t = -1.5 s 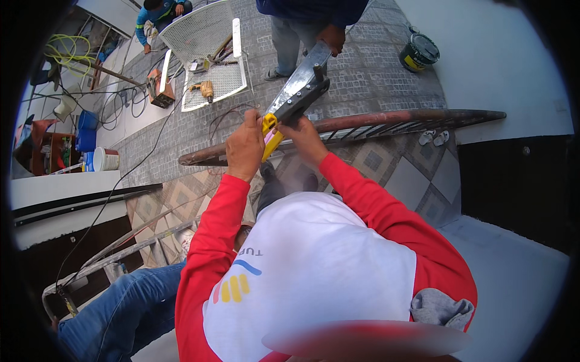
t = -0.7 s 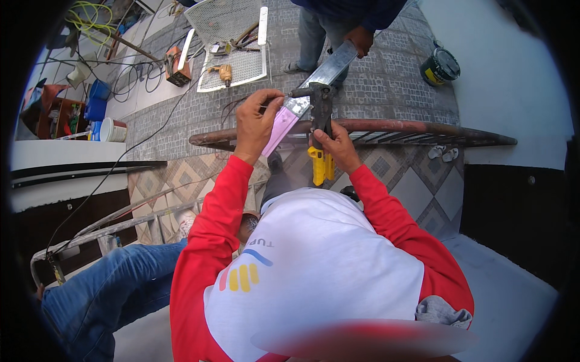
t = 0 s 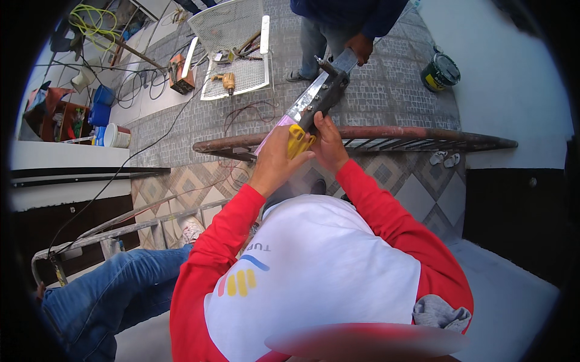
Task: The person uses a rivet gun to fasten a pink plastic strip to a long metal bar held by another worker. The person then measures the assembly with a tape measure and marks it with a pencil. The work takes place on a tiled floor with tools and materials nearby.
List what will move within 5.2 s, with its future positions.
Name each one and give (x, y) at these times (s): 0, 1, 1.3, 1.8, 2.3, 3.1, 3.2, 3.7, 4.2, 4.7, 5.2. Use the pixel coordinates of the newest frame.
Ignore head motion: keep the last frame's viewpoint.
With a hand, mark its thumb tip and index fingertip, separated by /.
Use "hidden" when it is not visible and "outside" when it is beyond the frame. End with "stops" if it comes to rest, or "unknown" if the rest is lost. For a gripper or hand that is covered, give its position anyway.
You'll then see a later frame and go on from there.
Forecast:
rivet gun with yellow handles: (317, 109) (324, 146) (322, 145) (320, 143) (324, 141) (328, 143) (327, 142) (326, 141) (331, 143) (332, 143) (327, 146)
left hand: (309, 147)/(295, 127) (332, 161)/(335, 157) (334, 161)/(338, 156) (336, 162)/(343, 159) (347, 170)/(361, 170) (347, 166)/(349, 160) (346, 168)/(349, 163) (346, 173)/(343, 170) (339, 167)/(344, 165) (340, 168)/(345, 168) (348, 183)/(333, 164)
right hand: (313, 119)/(304, 113) (320, 132)/(316, 132) (318, 133)/(315, 131) (310, 132)/(313, 127) (314, 141)/(319, 122) (317, 133)/(326, 133) (313, 134)/(325, 141) (306, 141)/(319, 140) (328, 169)/(334, 154) (321, 159)/(332, 155) (316, 161)/(329, 155)

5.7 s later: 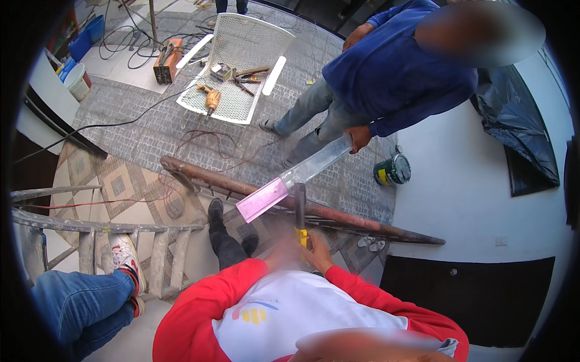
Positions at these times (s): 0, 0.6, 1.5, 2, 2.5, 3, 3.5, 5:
rivet gun with yellow handles: (301, 220) (303, 220) (302, 219) (328, 228) (352, 238) (353, 223) (339, 236) (306, 206)
left hand: (299, 243)/(299, 239) (298, 240)/(298, 244) (306, 257)/(294, 244) (303, 251)/(300, 247) (327, 258)/(322, 247) (315, 240)/(314, 227) (307, 258)/(308, 244) (265, 276)/(260, 269)
right hand: (297, 245)/(305, 234) (301, 239)/(308, 229) (289, 231)/(294, 233) (320, 253)/(316, 243) (335, 253)/(335, 239) (337, 253)/(340, 241) (316, 252)/(322, 241) (314, 227)/(307, 202)

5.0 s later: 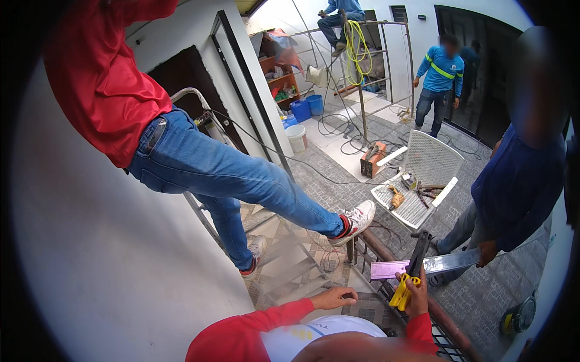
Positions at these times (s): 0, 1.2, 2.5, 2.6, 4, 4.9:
rivet gun with yellow handles: (413, 270) (412, 216) stops
left hand: (354, 302)/(355, 299) (287, 356)/(283, 360) (312, 330)/(309, 329) (318, 330)/(314, 328) (375, 293)/(372, 290) (390, 306)/(389, 303)
right hand: (408, 281)/(415, 266) (412, 226)/(418, 220) outside outside (440, 344)/(447, 335) (420, 361)/(422, 360)

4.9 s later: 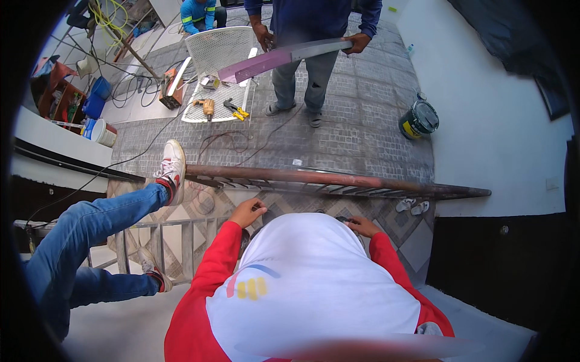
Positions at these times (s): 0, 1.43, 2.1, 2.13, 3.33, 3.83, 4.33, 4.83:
long metal bar with pink end: (317, 48) (317, 48) (375, 168) (374, 170) (397, 232) (442, 219) (422, 164) (359, 170)
left hand: (265, 210)/(262, 206) (283, 190)/(273, 163) (285, 202)/(283, 199) (284, 205)/(281, 203) (337, 252)/(344, 223) (392, 241)/(394, 228) (420, 247)/(420, 233) (400, 243)/(384, 213)
right hand: (345, 224)/(349, 219) (413, 134)/(424, 122) (400, 167)/(401, 167) (399, 170)/(400, 170) (379, 240)/(377, 235) (396, 247)/(398, 242) (410, 256)/(430, 233) (417, 249)/(425, 232)

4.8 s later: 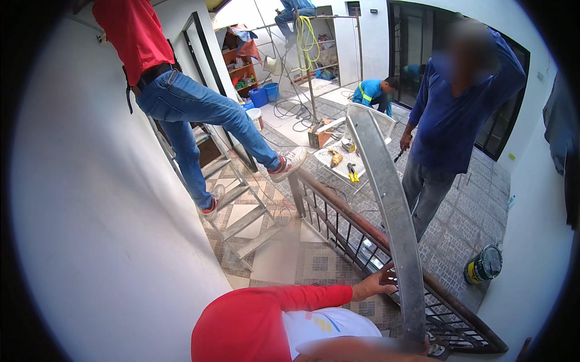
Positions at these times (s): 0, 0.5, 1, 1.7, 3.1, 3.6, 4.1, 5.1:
long metal bar with pink end: (401, 231) (356, 270) (360, 252) (332, 226) (345, 227) stops
tape measure with green blade: hidden hidden hidden hidden (362, 341) (387, 309) (413, 294) (379, 233)
left hand: (394, 289)/(398, 265) (339, 260)/(340, 263) (314, 236)/(315, 237) (292, 212)/(290, 213) (338, 274)/(338, 281) (382, 299)/(382, 303) (306, 231)/(305, 233) (304, 212)/(306, 215)
right hand: (404, 352)/(423, 338) (404, 324)/(416, 307) (393, 279)/(396, 254) (352, 237)/(352, 215) (356, 328)/(361, 332) (379, 308)/(391, 298) (409, 306)/(412, 288) (369, 232)/(376, 228)

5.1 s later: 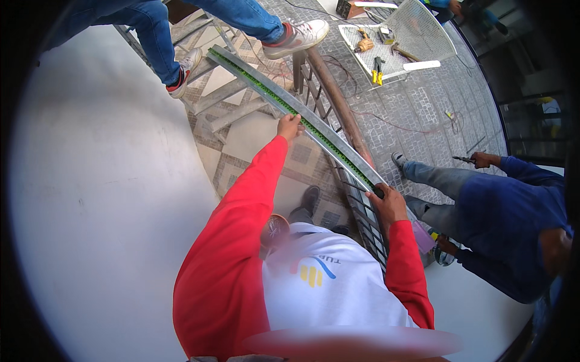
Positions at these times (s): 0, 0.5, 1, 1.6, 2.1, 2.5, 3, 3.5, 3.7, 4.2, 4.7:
long metal bar with pink end: (335, 145) (335, 145) (339, 155) (347, 170) (347, 176) (392, 205) stops
tape measure with green blade: (378, 191) (378, 190) (384, 191) (428, 256) (426, 256) (426, 254) stops
left hand: (299, 115)/(300, 120) (302, 113)/(302, 119) (302, 113)/(301, 119) (298, 110)/(293, 118) (294, 109)/(272, 103) (383, 216)/(394, 202) (392, 244)/(411, 234) (393, 239)/(411, 232) (395, 232)/(413, 221) (390, 226)/(410, 216) (447, 317)/(458, 307)
right hand: (369, 195)/(378, 188) (369, 193)/(378, 186) (380, 193)/(385, 187) (421, 256)/(430, 247) (421, 258)/(423, 250) (421, 255)/(422, 248) stops

